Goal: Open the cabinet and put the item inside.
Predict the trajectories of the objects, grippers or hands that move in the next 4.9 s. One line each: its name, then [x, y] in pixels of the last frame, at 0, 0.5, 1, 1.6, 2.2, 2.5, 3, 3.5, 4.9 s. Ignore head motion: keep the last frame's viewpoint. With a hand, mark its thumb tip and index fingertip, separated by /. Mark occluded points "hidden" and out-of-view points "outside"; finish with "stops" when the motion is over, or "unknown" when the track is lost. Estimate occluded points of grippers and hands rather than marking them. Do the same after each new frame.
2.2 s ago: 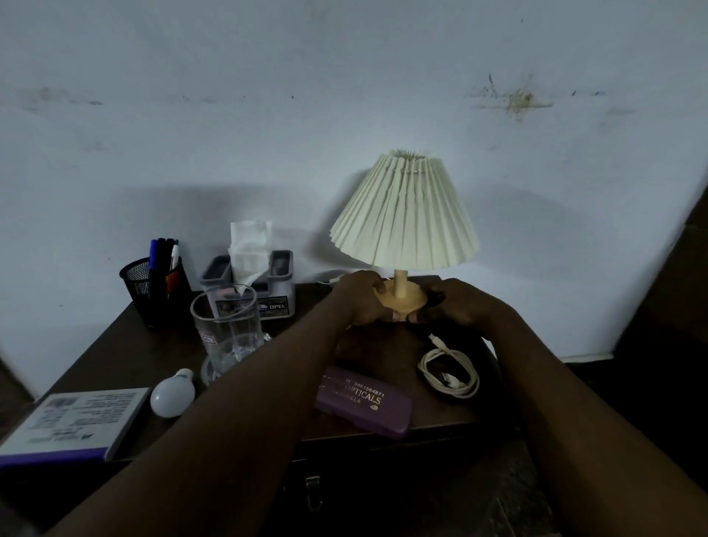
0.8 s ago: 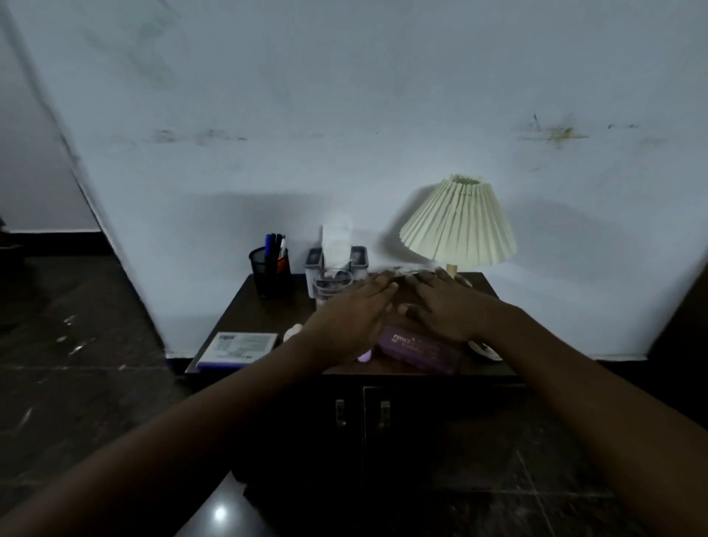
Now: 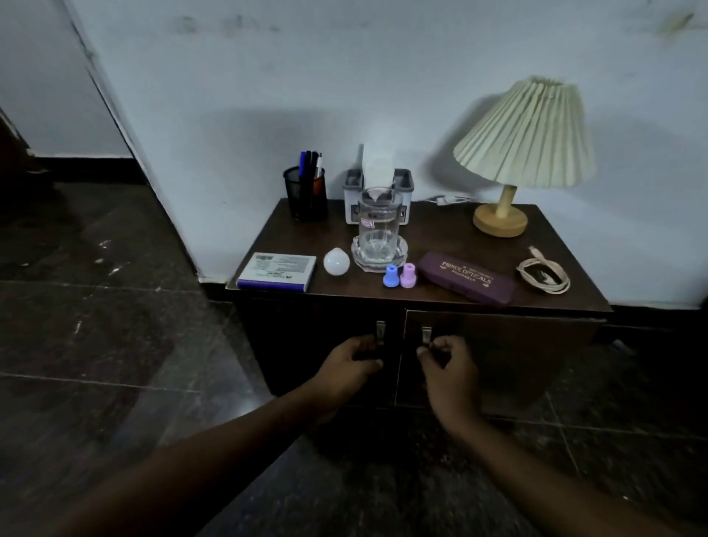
left cabinet door: [310, 349] [306, 366] [270, 381] [171, 420] stops
right cabinet door: [498, 363] [502, 369] [541, 415] [596, 479] stops
clear drinking glass: [379, 224] [379, 224] [379, 224] [379, 224] [379, 224] [379, 224] [379, 224] [379, 224] [429, 184]
purple glasses case: [466, 278] [466, 278] [466, 278] [466, 278] [466, 278] [466, 278] [466, 278] [452, 271] [464, 254]
left hand: [380, 364]/[386, 345] [357, 399]/[359, 398] unknown
right hand: [421, 349]/[430, 347] [445, 399]/[434, 399] unknown

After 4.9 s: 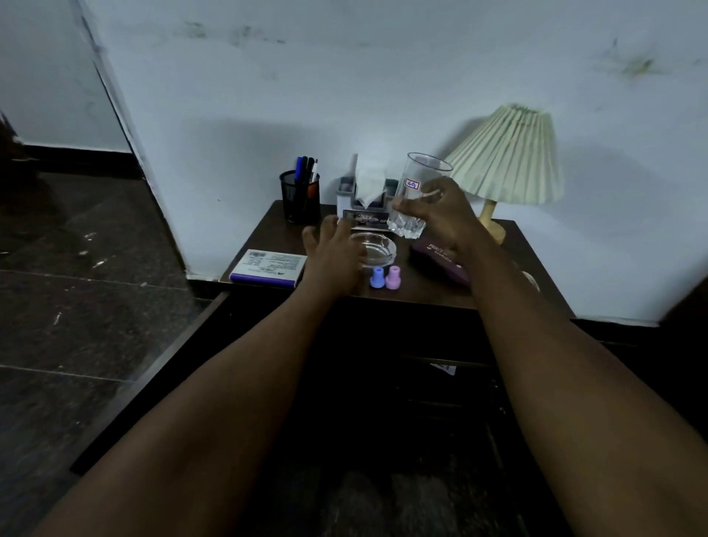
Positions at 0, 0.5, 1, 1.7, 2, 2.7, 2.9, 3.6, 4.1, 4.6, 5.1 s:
clear drinking glass: [416, 195] [397, 180] [369, 371] [333, 327] [315, 316] [301, 303] stops
glass ashtray: [374, 249] [354, 302] [310, 340] [302, 319] [296, 315] hidden hidden hidden [302, 313] stops
white and blue flat box: [268, 268] [268, 268] [268, 268] [268, 268] [268, 268] [268, 268] [268, 268] [269, 269] [318, 356] [459, 349] [465, 337]
left hand: [358, 271]/[362, 249] [316, 328]/[332, 309] [295, 374]/[304, 353] [289, 347]/[287, 333] [311, 336]/[283, 317] [284, 321]/[280, 318] [289, 328]/[288, 322] [300, 272]/[296, 285] [343, 377]/[341, 383] [453, 365]/[451, 362] [454, 373]/[458, 345]
right hand: [396, 206]/[420, 193] [384, 201]/[391, 176] [372, 405]/[357, 368] [325, 311]/[324, 315] [302, 303]/[299, 309] [319, 303]/[316, 302] [303, 318]/[313, 310] [354, 365]/[347, 366] [392, 363]/[373, 378] [481, 372]/[481, 370] [469, 384]/[484, 353]

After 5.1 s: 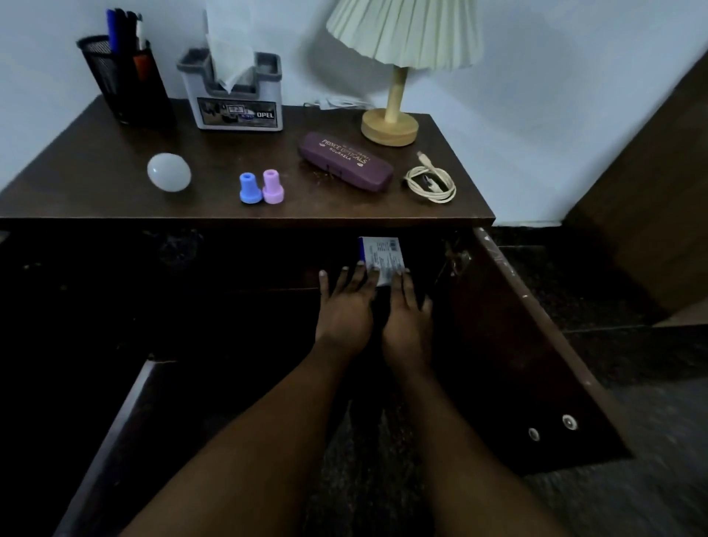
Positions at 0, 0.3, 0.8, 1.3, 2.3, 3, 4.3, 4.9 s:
white and blue flat box: [382, 258] [393, 249] stops
small blue plastic cap: [250, 188] [250, 188] [250, 188] [250, 182] [212, 259] stops
small pink plastic cap: [272, 187] [272, 187] [272, 187] [274, 182] [221, 246] [210, 245] stops
purple glasses case: [346, 161] [346, 161] [346, 161] [346, 161] [346, 161] [346, 161] [285, 267] hidden
left hand: [371, 299]/[373, 268] [387, 296]/[385, 256] [334, 281]/[320, 260] [247, 185]/[218, 155] [207, 251]/[215, 264] [203, 265]/[206, 277] [248, 278]/[261, 273] [264, 274]/[262, 271]
right hand: [387, 308]/[402, 272] [394, 298]/[410, 261] [342, 242]/[343, 232] [266, 187]/[262, 173] [227, 247]/[230, 249] [244, 251]/[240, 248] [286, 286]/[298, 258] [290, 263]/[279, 243]

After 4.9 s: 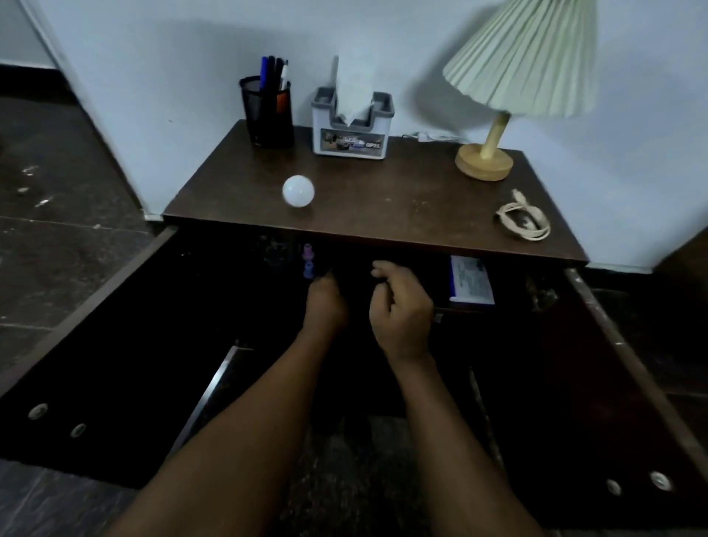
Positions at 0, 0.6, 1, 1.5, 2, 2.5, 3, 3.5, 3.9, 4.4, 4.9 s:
right cabinet door: [597, 404] [597, 404] [597, 404] [597, 404] [597, 404] [597, 404] [597, 404] [597, 404] [597, 404] [597, 404] [544, 417]
coiled white cable: [523, 219] [502, 211] [382, 274] stops
white light bulb: [298, 190] [298, 190] [298, 190] [298, 190] [286, 183] [396, 285] [424, 267] [421, 274] [430, 268] [442, 286] [442, 286]
left hand: [351, 285]/[347, 283] [336, 281]/[331, 272] [334, 286]/[334, 282] [347, 285]/[335, 277] [306, 200]/[301, 177] [405, 291]/[396, 273] [400, 305]/[407, 309] [403, 311]/[406, 317] [395, 300]/[392, 301] [230, 282]/[203, 272] [210, 331]/[185, 274]
right hand: [385, 279]/[375, 261] [494, 219]/[507, 207] [366, 286]/[374, 273] [373, 300]/[389, 275] [394, 310]/[410, 285] [420, 274]/[402, 282] [418, 265]/[422, 279] [417, 275]/[418, 276] [428, 280]/[425, 278] [519, 266]/[526, 287] [579, 354]/[598, 325]

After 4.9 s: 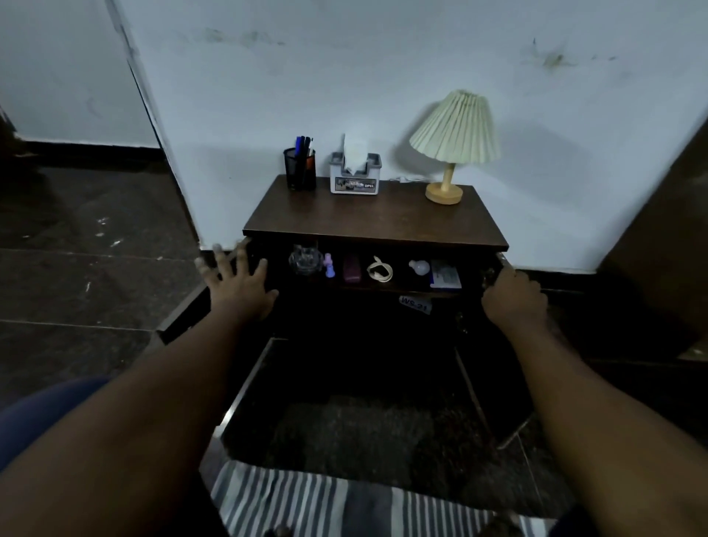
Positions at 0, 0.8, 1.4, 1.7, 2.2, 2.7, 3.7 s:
left cabinet door: [194, 310] [289, 336] [305, 307] [307, 294] [304, 284] stops
right cabinet door: [503, 365] [483, 348] [443, 324] [434, 302] [432, 291] stops
left hand: [281, 287]/[264, 258] [288, 283]/[284, 284] [329, 273]/[309, 254] [351, 287]/[341, 253] [356, 297]/[352, 259] [359, 300]/[350, 260] [373, 296]/[366, 261]
right hand: [496, 292]/[508, 277] [492, 296]/[493, 291] [451, 279]/[465, 279] [405, 283]/[423, 267] [380, 300]/[383, 267] [377, 304]/[382, 269] [383, 304]/[389, 268]

